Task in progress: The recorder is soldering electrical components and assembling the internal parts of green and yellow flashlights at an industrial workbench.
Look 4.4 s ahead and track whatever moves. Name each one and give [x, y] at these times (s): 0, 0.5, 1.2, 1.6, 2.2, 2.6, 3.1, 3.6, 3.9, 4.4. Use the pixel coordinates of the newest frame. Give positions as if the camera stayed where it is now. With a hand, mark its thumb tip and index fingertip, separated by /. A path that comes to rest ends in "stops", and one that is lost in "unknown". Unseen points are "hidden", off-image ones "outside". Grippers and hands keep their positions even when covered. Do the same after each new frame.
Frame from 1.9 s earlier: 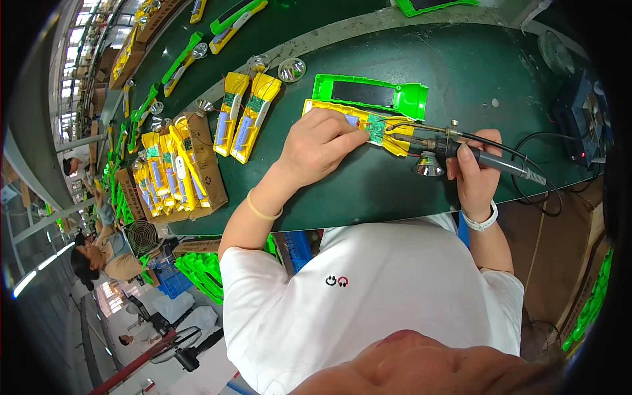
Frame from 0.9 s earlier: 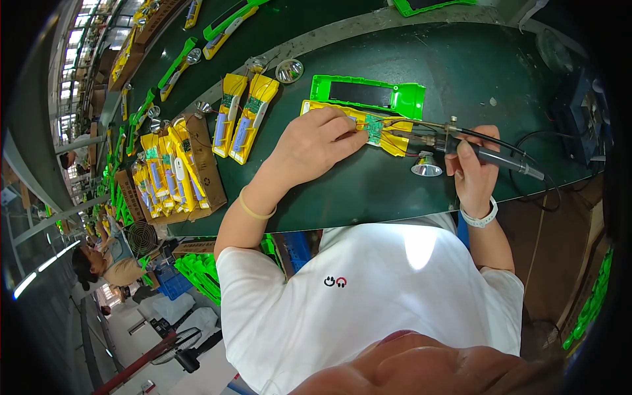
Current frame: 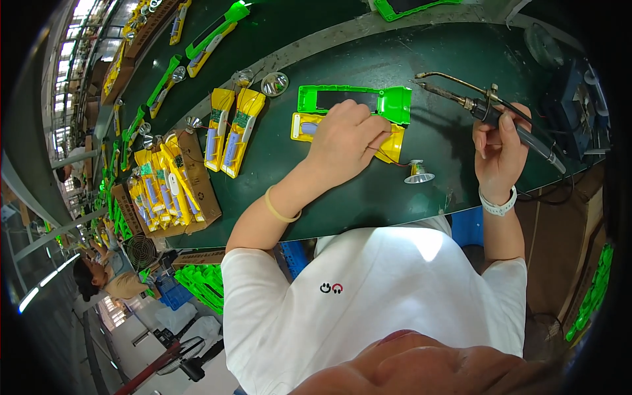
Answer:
soldering iron with solder feeder: [494, 117] [457, 117] [464, 118] [433, 84] [452, 104] [416, 114] [402, 116] [454, 103] [455, 103] [482, 104]
green flashlight shell: [355, 101] [355, 101] [355, 101] [371, 112] [373, 120] [352, 111] [365, 116] [365, 116] [365, 116] [365, 146]
yellow flashlight body with battery and reflector: [380, 141] [363, 146] [363, 146] [363, 146] [363, 146] [363, 146] [363, 146] [363, 146] [363, 146] [337, 164]
left hand: [379, 134]/[381, 127] [362, 118]/[365, 114] [362, 118]/[362, 114] [364, 118]/[365, 115] [347, 134]/[346, 125] [321, 113]/[322, 110] [327, 116]/[325, 111] [325, 116]/[324, 113] [324, 113]/[323, 109] [333, 162]/[339, 132]
right hand: [507, 116]/[502, 111] [450, 114]/[461, 104] [456, 118]/[468, 105] [432, 84]/[434, 69] [452, 104]/[455, 92] [404, 117]/[418, 101] [390, 119]/[402, 106] [459, 98]/[462, 92] [460, 100]/[462, 93] [488, 101]/[484, 92]

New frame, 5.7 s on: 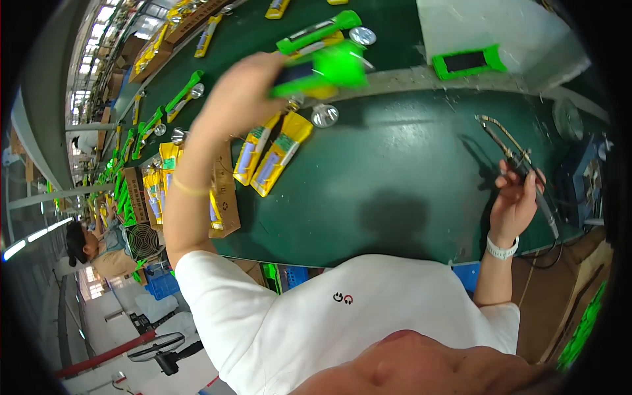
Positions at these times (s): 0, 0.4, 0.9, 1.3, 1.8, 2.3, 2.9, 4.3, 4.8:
soldering iron with solder feeder: [523, 175] [522, 175] [519, 175] [502, 175] [491, 175] [491, 178] hidden [486, 221] [485, 221]
green flashlight shell: [314, 71] [425, 207] [436, 174] [427, 173] [432, 176] [422, 177] hidden [421, 167] [421, 167]
yellow flashlight body with battery and reflector: [311, 90] [411, 217] [399, 193] [406, 203] [396, 202] stops
left hand: [281, 93]/[291, 63] [392, 206]/[430, 175] [387, 153]/[385, 139] [406, 218]/[407, 205] [426, 187]/[423, 180] [380, 170]/[379, 164] [383, 173]/[381, 167] [393, 212]/[394, 205] [397, 204]/[395, 200]
right hand: [533, 178]/[528, 164] [532, 177]/[528, 167] [525, 177]/[523, 166] [503, 179]/[503, 164] [492, 179]/[495, 164] [491, 186]/[495, 169] unknown

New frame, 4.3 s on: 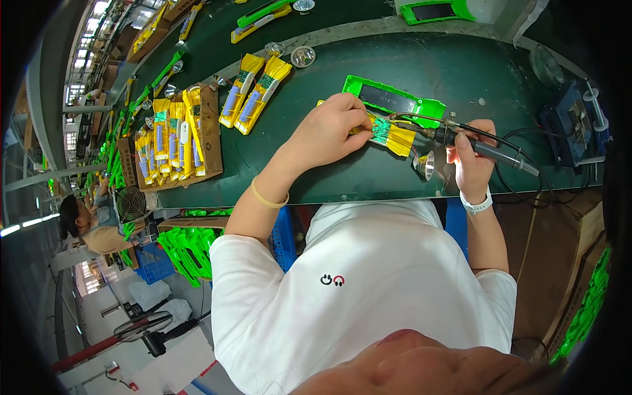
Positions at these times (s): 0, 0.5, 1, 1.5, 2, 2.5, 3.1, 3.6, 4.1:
soldering iron with solder feeder: [462, 142] [461, 143] [459, 142] [461, 142] [462, 142] [457, 151] [445, 162] [439, 156] [426, 140]
right hand: [456, 137]/[466, 129] [454, 137]/[464, 129] [452, 137]/[463, 130] [453, 136]/[464, 129] [458, 138]/[464, 130] [449, 148]/[460, 140] [430, 162]/[449, 152] [428, 155]/[446, 145] [409, 138]/[427, 131]

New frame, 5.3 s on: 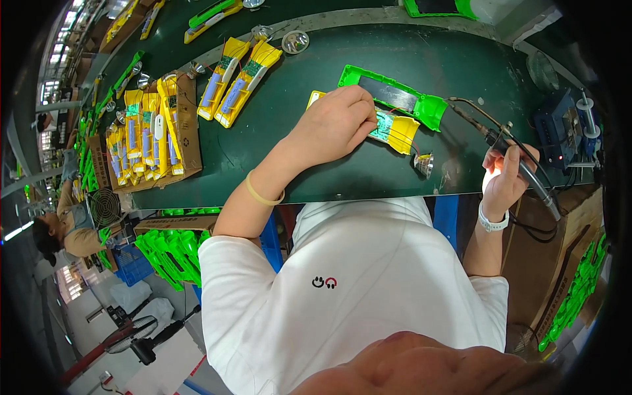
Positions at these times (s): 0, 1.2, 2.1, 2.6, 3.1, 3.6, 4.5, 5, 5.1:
soldering iron with solder feeder: [506, 149] [503, 160] [509, 75] [545, 104] [547, 112] [538, 102] [448, 134] [440, 130] [442, 128]
green flashlight shell: [392, 96] outside outside stops
yellow flashlight body with battery and reflector: [376, 123] [342, 4] outside stops
green flashlight shell: [439, 7] [439, 7] [439, 7] [441, 7] [463, 61] [362, 70] stops
yellow flashlight body with battery and reflector: [246, 83] [246, 83] [289, 83] [450, 90] [450, 90] [356, 108] stops
left hand: [372, 126]/[369, 121] [310, 22]/outside [284, 103]/[278, 76] [419, 6]/outside [394, 82]/[429, 58] [324, 108]/[337, 80] [343, 112]/[347, 104] stops
right hand: [513, 147]/[514, 145] [512, 157]/[508, 154] [520, 74]/[513, 68] [552, 105]/[548, 100] [555, 113]/[550, 108] [545, 102]/[540, 99] [434, 129]/[449, 125] [425, 127]/[440, 119] [432, 128]/[446, 120]

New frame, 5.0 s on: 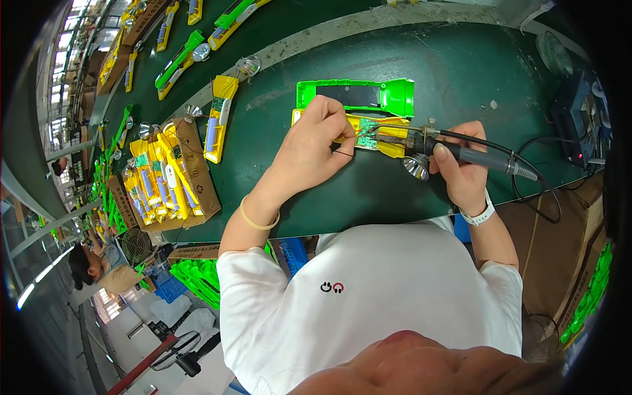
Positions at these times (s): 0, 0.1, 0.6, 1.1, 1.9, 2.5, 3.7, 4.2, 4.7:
soldering iron with solder feeder: [450, 151] [452, 149] [464, 148] [460, 150] [446, 154] [513, 141] [460, 134] [459, 132] [476, 117]
yellow flashlight body with battery and reflector: [357, 132] [357, 133] [356, 133] [356, 132] [356, 129] [359, 131] [356, 146] stops
left hand: [348, 144]/[345, 138] [346, 142]/[347, 137] [352, 149]/[347, 132] [339, 140]/[348, 132] [344, 152]/[355, 142] [357, 146]/[366, 134] [367, 123]/[369, 119] [369, 117]/[368, 115] [367, 116]/[367, 112]
right hand: [434, 151]/[450, 138] [441, 151]/[456, 139] [461, 146]/[471, 136] [454, 149]/[466, 137] [435, 153]/[452, 143] [524, 145]/[521, 135] [450, 134]/[465, 125] [447, 133]/[461, 126] [478, 121]/[483, 109]

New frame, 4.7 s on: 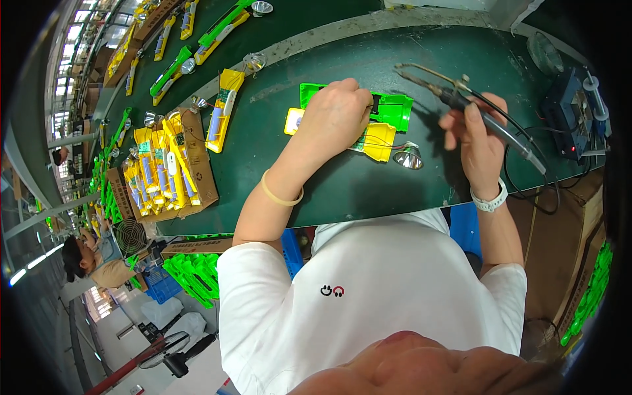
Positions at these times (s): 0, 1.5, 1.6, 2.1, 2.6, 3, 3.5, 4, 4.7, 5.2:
soldering iron with solder feeder: [466, 107] [440, 94] [444, 91] [407, 106] [398, 107] [481, 111] [488, 117] [496, 116] [495, 116] [497, 109]
green flashlight shell: [373, 106] [366, 113] [364, 108] [363, 111] [363, 111] [363, 111] [363, 111] [362, 141] outside outside
yellow flashlight body with battery and reflector: [365, 139] [365, 139] [365, 139] [365, 139] [365, 139] [365, 139] [365, 139] [366, 162] [313, 16] [313, 16]
yellow flashlight body with battery and reflector: hidden hidden hidden hidden hidden hidden hidden outside outside [298, 94]
left hand: [363, 109]/[364, 107] [342, 116]/[336, 104] [323, 116]/[321, 107] [318, 110]/[322, 106] [320, 108]/[318, 106] [319, 108]/[317, 107] [320, 99]/[321, 94] [326, 147]/[322, 124] outside [307, 134]/[296, 123]
right hand: [468, 109]/[472, 100] [438, 91]/[440, 82] [444, 92]/[448, 83] [394, 109]/[407, 96] [389, 109]/[403, 99] [486, 107]/[487, 106] [492, 112]/[492, 111] [501, 112]/[499, 106] [500, 112]/[496, 111] [508, 110]/[500, 105]

